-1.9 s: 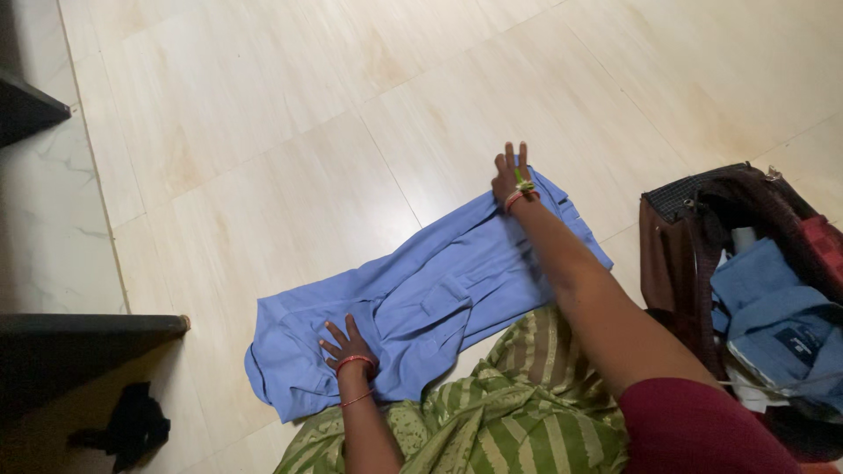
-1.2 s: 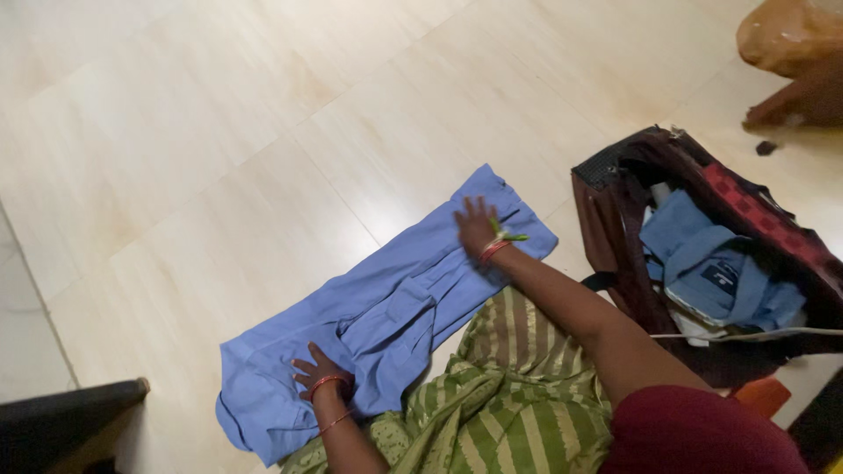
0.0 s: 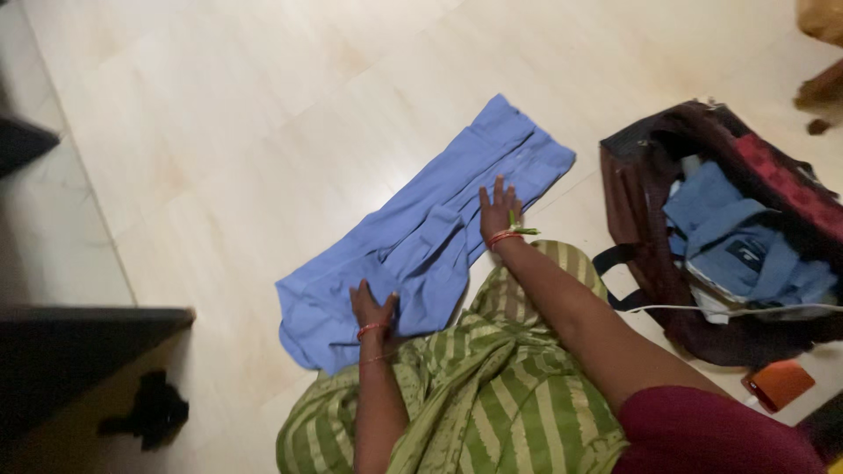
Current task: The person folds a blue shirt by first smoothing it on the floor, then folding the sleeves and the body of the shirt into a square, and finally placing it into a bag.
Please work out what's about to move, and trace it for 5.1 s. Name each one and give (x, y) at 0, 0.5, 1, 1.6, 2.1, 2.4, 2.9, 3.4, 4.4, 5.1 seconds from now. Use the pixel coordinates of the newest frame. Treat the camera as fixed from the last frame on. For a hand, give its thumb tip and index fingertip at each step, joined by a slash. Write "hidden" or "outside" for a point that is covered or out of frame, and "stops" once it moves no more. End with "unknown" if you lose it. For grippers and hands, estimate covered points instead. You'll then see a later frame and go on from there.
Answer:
blue button-up shirt: (424, 233) (425, 222) (417, 230) (416, 240) (418, 243) (424, 237) (426, 234) (406, 252) (393, 263) (439, 225)
left hand: (397, 291)/(361, 275) (310, 311)/(294, 300) (304, 330)/(296, 325) (324, 327)/(312, 321) (397, 305)/(385, 280) (379, 299)/(372, 292) (382, 300)/(373, 286) (359, 324)/(337, 320) (393, 321)/(366, 294) (347, 285)/(343, 282)
right hand: (493, 211)/(483, 185) (462, 230)/(452, 210) (438, 227)/(438, 221) (398, 244)/(395, 243) (421, 275)/(413, 255) (448, 204)/(441, 176) (469, 262)/(452, 239) (438, 292)/(430, 275) (477, 212)/(521, 182) (487, 166)/(495, 155)

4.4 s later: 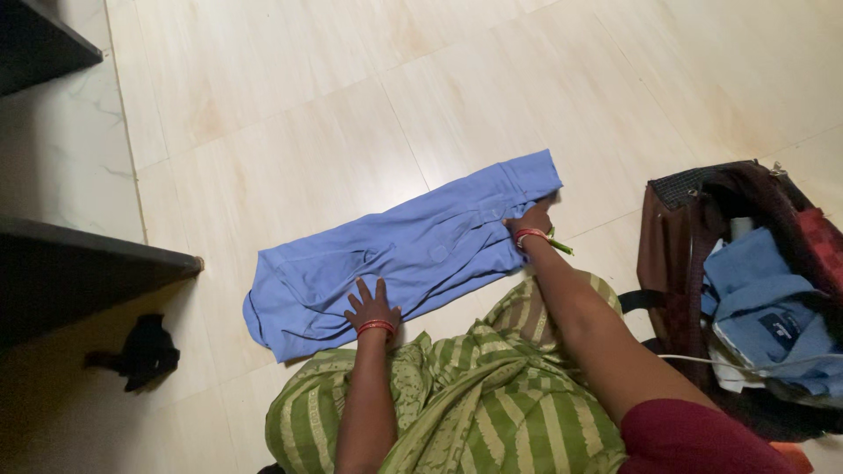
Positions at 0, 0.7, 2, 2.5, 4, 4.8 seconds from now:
blue button-up shirt: (411, 254) (465, 225) (450, 230) (409, 243) (447, 222) (441, 226)
left hand: (400, 310)/(379, 278) (363, 266)/(360, 262) (415, 285)/(411, 278) (386, 276)/(383, 270) (406, 304)/(393, 273) (414, 314)/(390, 277)
right hand: (501, 221)/(550, 200) (525, 176)/(535, 167) (463, 261)/(469, 229) (445, 282)/(428, 275) (522, 206)/(526, 197) (524, 188)/(529, 186)

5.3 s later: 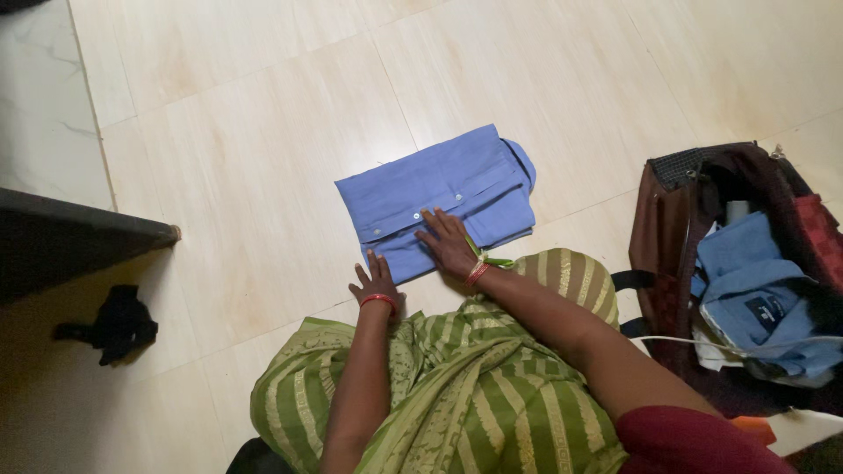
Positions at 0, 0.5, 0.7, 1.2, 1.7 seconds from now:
blue button-up shirt: (436, 203) (432, 211) (425, 217) (440, 220) (417, 239)
left hand: (406, 296)/(379, 254) (399, 293)/(376, 262) (397, 290)/(375, 273) (421, 273)/(410, 267) (387, 263)/(381, 259)
right hand: (433, 244)/(421, 228) (479, 200)/(535, 179) (478, 211)/(506, 203) (478, 211)/(474, 194) (427, 264)/(415, 247)

